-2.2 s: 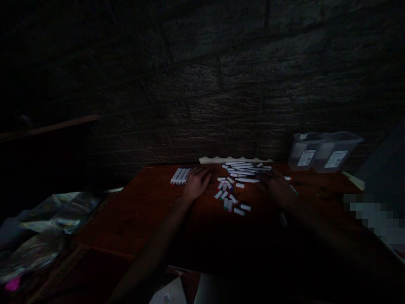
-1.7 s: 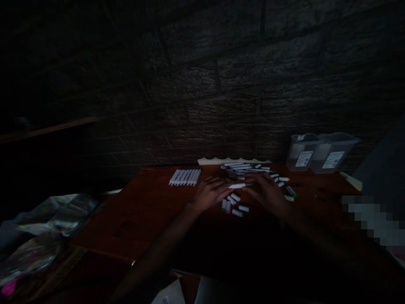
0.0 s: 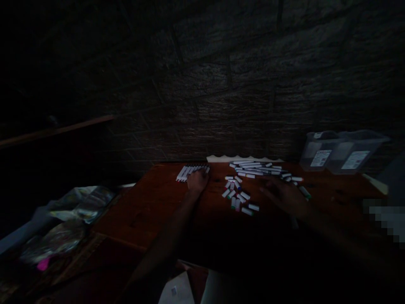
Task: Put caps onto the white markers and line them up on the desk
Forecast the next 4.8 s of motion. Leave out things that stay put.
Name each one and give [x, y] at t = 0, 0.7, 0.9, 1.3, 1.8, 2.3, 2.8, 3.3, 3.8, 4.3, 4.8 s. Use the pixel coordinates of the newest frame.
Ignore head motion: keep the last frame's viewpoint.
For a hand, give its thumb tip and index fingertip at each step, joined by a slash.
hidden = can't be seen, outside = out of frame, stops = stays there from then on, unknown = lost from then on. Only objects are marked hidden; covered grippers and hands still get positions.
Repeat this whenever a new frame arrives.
white marker: hidden hidden hidden [255, 172] [254, 171] [253, 174] [244, 178] [234, 182] [245, 181] [210, 170] [210, 173]
left hand: [206, 174]/[205, 173] [205, 173]/[203, 175] [204, 173]/[202, 175] [204, 173]/[202, 174] [203, 174]/[203, 174] [214, 173]/[214, 170] [232, 181]/[236, 172] [237, 187]/[240, 181] [240, 187]/[244, 180] [209, 172]/[207, 172] [209, 174]/[205, 177]
right hand: [263, 187]/[260, 178] [270, 184]/[266, 179] [269, 185]/[265, 180] [274, 180]/[271, 177] [268, 180]/[266, 173] [267, 178]/[265, 178] [261, 181]/[257, 178] [271, 177]/[267, 176] [259, 184]/[254, 182] [276, 178]/[276, 176] [269, 180]/[269, 173]

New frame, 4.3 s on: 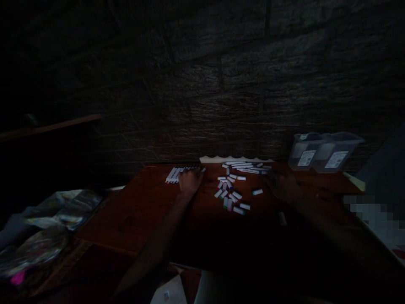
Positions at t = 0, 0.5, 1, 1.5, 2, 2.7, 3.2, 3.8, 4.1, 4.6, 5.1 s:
white marker: [251, 171] [251, 171] [251, 171] [249, 173] [245, 173] [239, 173] [235, 180] [201, 172] stops
left hand: [202, 173]/[200, 174] [202, 175]/[197, 178] [199, 176]/[197, 176] [199, 176]/[198, 173] [199, 176]/[198, 172] [214, 176]/[215, 176] [229, 185]/[231, 179] [201, 175]/[197, 177] stops
right hand: [267, 177]/[266, 175] [260, 180]/[260, 173] [263, 178]/[265, 169] [262, 180]/[258, 176] unknown

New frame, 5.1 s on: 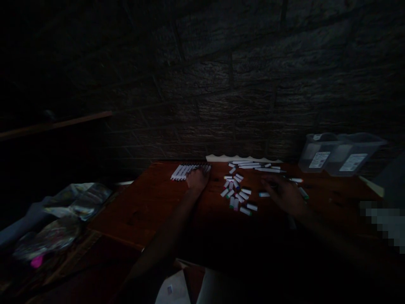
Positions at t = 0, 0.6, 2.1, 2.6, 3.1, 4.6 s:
white marker: [268, 170] [268, 170] [252, 173] [245, 181] [216, 166] [209, 169]
left hand: [209, 171]/[203, 174] [207, 174]/[203, 173] [222, 171]/[221, 171] [239, 187]/[243, 177] [216, 171]/[215, 168] [208, 173]/[205, 174]
right hand: [264, 182]/[260, 179] [265, 182]/[261, 181] [264, 180]/[260, 176] [255, 185]/[257, 178] [259, 183]/[263, 170] [262, 184]/[261, 178]

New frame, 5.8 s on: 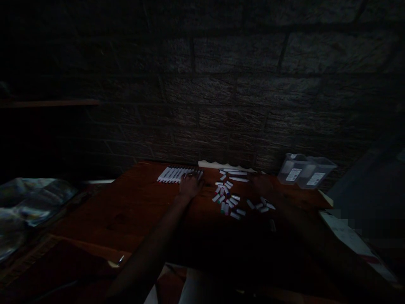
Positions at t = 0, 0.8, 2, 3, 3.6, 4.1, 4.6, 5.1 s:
white marker: [239, 179] [226, 183] [202, 179] stops
left hand: [204, 181]/[201, 177] [224, 188]/[224, 184] [192, 178]/[193, 178] [197, 178]/[196, 178] [200, 177]/[197, 178] [204, 180]/[203, 179] [203, 179]/[200, 178] [197, 179]/[198, 180]
right hand: [251, 182]/[247, 182] [240, 190]/[240, 177] [245, 192]/[245, 184] [245, 192]/[244, 186] [245, 192]/[244, 186] [245, 193]/[244, 187] [246, 192]/[244, 187] [246, 178]/[243, 174]

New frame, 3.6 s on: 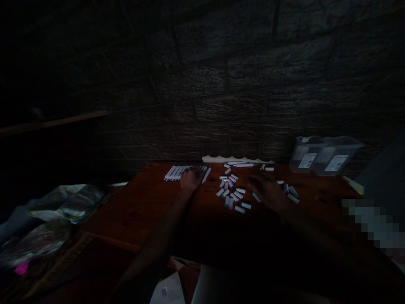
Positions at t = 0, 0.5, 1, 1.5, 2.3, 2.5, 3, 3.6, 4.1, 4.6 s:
white marker: [244, 165] [244, 165] [244, 165] [243, 165] [242, 176] [239, 174] [231, 172] [210, 171] stops
left hand: [204, 172]/[201, 173] [208, 174]/[208, 173] [207, 173]/[205, 172] [201, 174]/[202, 175] [204, 171]/[205, 172] [212, 170]/[213, 165] [224, 177]/[226, 173] [208, 174]/[206, 174] [209, 174]/[205, 176] [209, 174]/[205, 177]
right hand: [250, 184]/[249, 177] [250, 184]/[249, 178] [251, 183]/[250, 178] [253, 168]/[250, 165] [253, 174]/[252, 173] [250, 173]/[250, 172] [246, 175]/[244, 171] [246, 179]/[242, 182] stops

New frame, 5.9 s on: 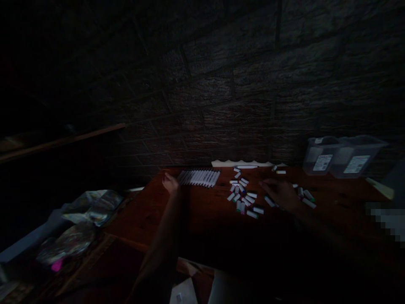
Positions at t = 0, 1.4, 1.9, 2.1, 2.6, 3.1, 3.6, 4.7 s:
white marker: [248, 167] [248, 170] [229, 174] [226, 176] [221, 176] stops
left hand: [168, 172]/[174, 172] [216, 172]/[219, 172] [227, 175]/[231, 176] [224, 178]/[224, 180] [220, 181]/[216, 182] [219, 182]/[217, 185] [221, 180]/[218, 176] [221, 180]/[216, 179]
right hand: [261, 183]/[260, 186] [254, 171]/[255, 172] [233, 181]/[230, 180] [254, 184]/[251, 183] [260, 189]/[257, 190] [262, 187]/[259, 188] stops

